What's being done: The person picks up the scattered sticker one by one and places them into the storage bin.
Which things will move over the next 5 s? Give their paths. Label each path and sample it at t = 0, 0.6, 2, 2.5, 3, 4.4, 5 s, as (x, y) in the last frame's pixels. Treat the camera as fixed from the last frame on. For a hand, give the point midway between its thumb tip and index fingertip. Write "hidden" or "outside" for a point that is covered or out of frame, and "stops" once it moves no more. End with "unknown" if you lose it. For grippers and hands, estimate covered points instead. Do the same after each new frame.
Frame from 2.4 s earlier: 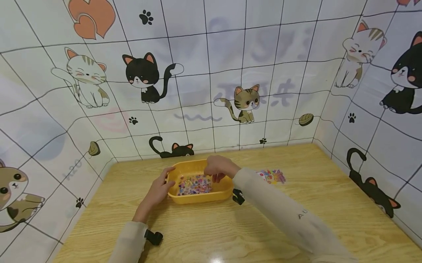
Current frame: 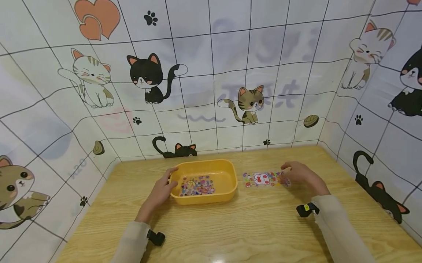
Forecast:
clear sticker sheet with white character and red bow: (264, 178) (264, 178) (263, 177) (265, 176) (270, 168) (270, 158) (269, 155)
right hand: (283, 173) (286, 177) (288, 179) (290, 176) (294, 167) (297, 156) (295, 151)

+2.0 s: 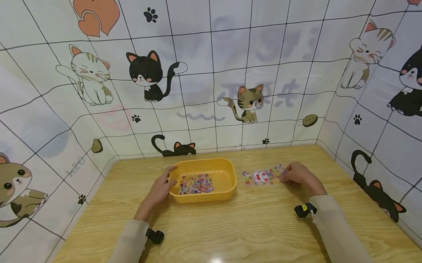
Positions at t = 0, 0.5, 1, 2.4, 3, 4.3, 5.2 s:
clear sticker sheet with white character and red bow: (263, 176) (265, 174) (269, 167) (270, 157) (269, 154) (256, 151) (236, 151)
right hand: (287, 178) (289, 175) (293, 166) (296, 155) (295, 151) (281, 147) (260, 146)

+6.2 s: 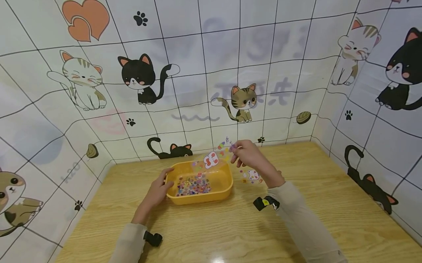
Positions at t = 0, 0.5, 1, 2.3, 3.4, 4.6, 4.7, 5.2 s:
clear sticker sheet with white character and red bow: (214, 159) (206, 159) (200, 164) (192, 177) (193, 183) stops
right hand: (235, 151) (227, 153) (220, 158) (205, 168) (205, 172) (214, 177) (215, 178) (213, 172)

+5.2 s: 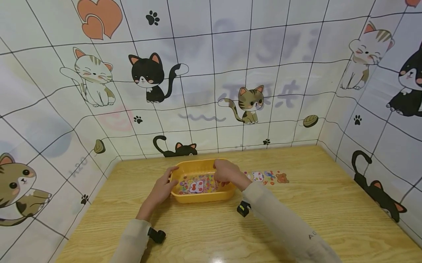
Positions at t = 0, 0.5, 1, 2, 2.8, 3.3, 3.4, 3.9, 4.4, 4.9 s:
right hand: (218, 172) (218, 173) (221, 175) (219, 177) (217, 181) (219, 177) (218, 172) (246, 159) (273, 167) (284, 176)

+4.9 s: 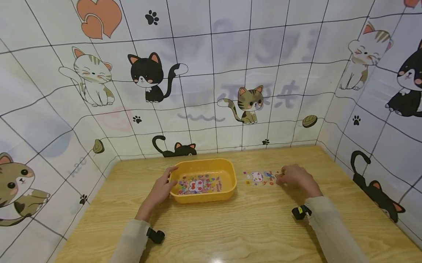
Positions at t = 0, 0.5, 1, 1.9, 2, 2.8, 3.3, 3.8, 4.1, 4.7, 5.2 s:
clear sticker sheet with white rabbit and brown bear: (265, 177) (265, 177) (265, 177) (267, 175) (268, 178) (270, 163) (260, 155) (240, 151) (223, 155) (203, 168) (201, 178)
right hand: (283, 176) (284, 181) (284, 178) (287, 177) (289, 175) (291, 156) (283, 146) (261, 142) (243, 146) (218, 160) (217, 156)

